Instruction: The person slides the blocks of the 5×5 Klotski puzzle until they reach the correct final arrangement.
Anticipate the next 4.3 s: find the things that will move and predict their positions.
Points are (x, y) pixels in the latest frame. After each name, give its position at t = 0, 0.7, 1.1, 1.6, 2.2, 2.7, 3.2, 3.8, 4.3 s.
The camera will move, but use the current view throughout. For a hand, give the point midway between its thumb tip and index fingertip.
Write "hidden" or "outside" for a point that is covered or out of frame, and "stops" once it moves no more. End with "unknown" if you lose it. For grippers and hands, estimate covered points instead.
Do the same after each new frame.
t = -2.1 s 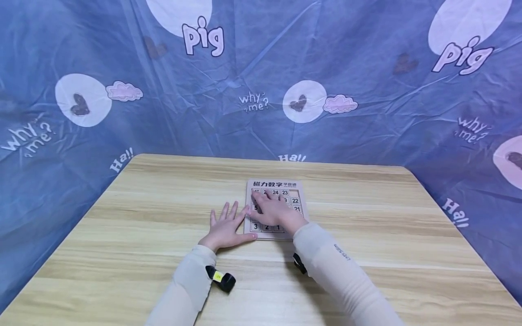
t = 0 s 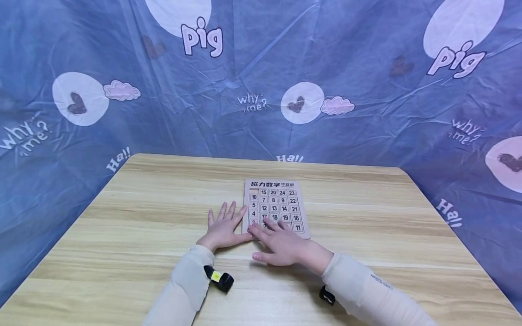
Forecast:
number tile 11: (298, 227) (298, 227) (298, 227) (298, 227) (292, 227) (287, 227) stops
number tile 6: (287, 227) (287, 227) (287, 227) (287, 227) (281, 227) (276, 227) stops
number tile 1: (276, 227) (276, 227) (276, 227) (276, 227) (270, 227) (265, 227) stops
number tile 2: (265, 227) (265, 227) (265, 227) (265, 227) (259, 227) (254, 226) stops

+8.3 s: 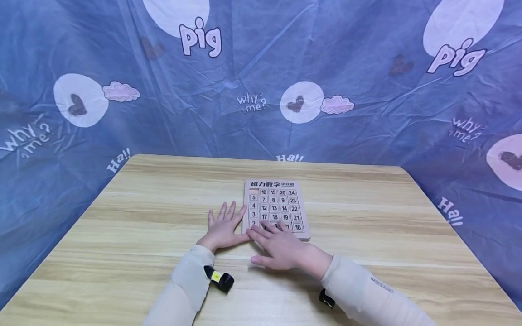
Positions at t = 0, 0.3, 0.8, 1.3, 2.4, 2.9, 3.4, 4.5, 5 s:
number tile 16: (298, 227) (298, 227) (298, 227) hidden (288, 227) stops
number tile 11: (287, 227) hidden hidden hidden (278, 227) stops
number tile 6: (276, 227) (276, 227) (276, 227) (276, 227) (267, 227) stops
number tile 1: (265, 227) (265, 227) (265, 227) (265, 227) (256, 226) stops

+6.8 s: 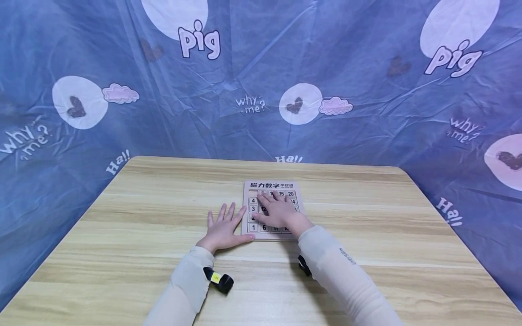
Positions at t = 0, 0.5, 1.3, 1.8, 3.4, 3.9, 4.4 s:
number tile 16: (286, 228) (286, 228) (286, 228) (286, 228) (286, 228) (279, 227) (274, 227)
number tile 11: (276, 228) (276, 228) (276, 228) (276, 228) (276, 228) (268, 227) (264, 227)
number tile 6: (264, 227) (264, 227) (264, 227) (264, 227) (264, 227) (257, 227) (252, 226)

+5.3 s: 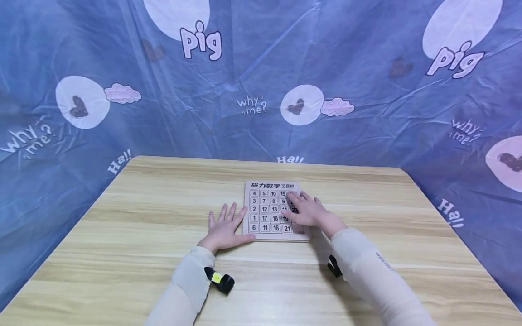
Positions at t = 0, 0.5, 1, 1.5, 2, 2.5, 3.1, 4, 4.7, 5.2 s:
number tile 15: (282, 194) (282, 194) (282, 194) (282, 194) (282, 194) (284, 195) (293, 195) stops
number tile 4: (254, 193) (254, 193) (254, 193) (254, 193) (254, 193) (256, 194) (260, 194) (265, 195) stops
number tile 10: (273, 194) (273, 194) (273, 194) (273, 194) (273, 194) (275, 194) (284, 195) stops

